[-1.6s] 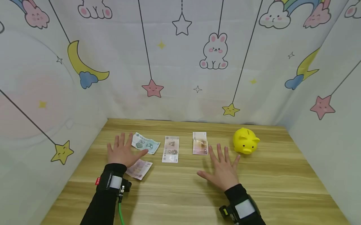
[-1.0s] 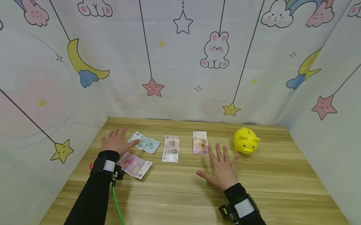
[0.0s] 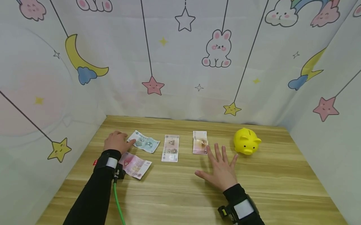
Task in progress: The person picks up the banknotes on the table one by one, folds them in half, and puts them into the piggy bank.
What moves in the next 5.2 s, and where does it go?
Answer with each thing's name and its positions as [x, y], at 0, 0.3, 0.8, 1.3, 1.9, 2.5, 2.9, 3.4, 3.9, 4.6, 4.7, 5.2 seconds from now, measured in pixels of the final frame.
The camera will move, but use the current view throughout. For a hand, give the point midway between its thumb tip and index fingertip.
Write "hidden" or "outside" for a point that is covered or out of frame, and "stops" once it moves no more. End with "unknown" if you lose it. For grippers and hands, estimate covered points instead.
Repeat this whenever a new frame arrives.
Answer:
blue-green banknote: [144, 141] [144, 141] [144, 145] [144, 138] [163, 120] [180, 125] [185, 128] [186, 127] [186, 127] [188, 128] stops
left hand: [129, 138] [129, 140] [130, 140] [130, 134] [144, 121] [163, 127] [169, 131] [173, 131] [174, 131] [172, 131] [174, 132] [181, 133]

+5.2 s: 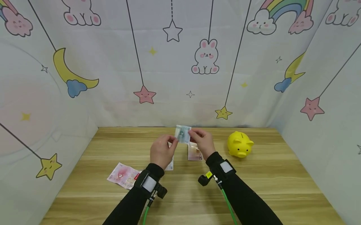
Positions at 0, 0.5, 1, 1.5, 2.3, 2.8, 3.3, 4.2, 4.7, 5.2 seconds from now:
left hand: [174, 139] [177, 140] [177, 140] [178, 140] [180, 142] [171, 129] [172, 131] [175, 135] [175, 137] [174, 138]

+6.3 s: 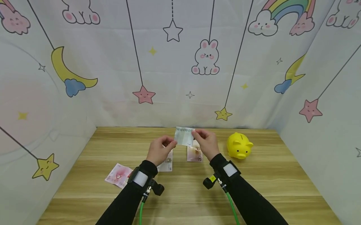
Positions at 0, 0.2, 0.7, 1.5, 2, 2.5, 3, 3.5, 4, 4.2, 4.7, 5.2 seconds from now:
left hand: [173, 142] [174, 141] [173, 137] [175, 138] [178, 139] [180, 139] [180, 139] [180, 140] [181, 141] [181, 141] [182, 141] [177, 132]

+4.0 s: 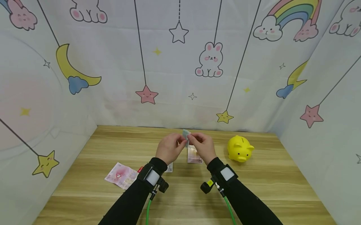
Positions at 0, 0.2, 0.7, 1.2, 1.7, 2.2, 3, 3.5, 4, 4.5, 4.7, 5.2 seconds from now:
left hand: [183, 142] [183, 142] [184, 142] [179, 132] [180, 133] [181, 136] [182, 140] [183, 141] [183, 142] [182, 143] [182, 142] [179, 138]

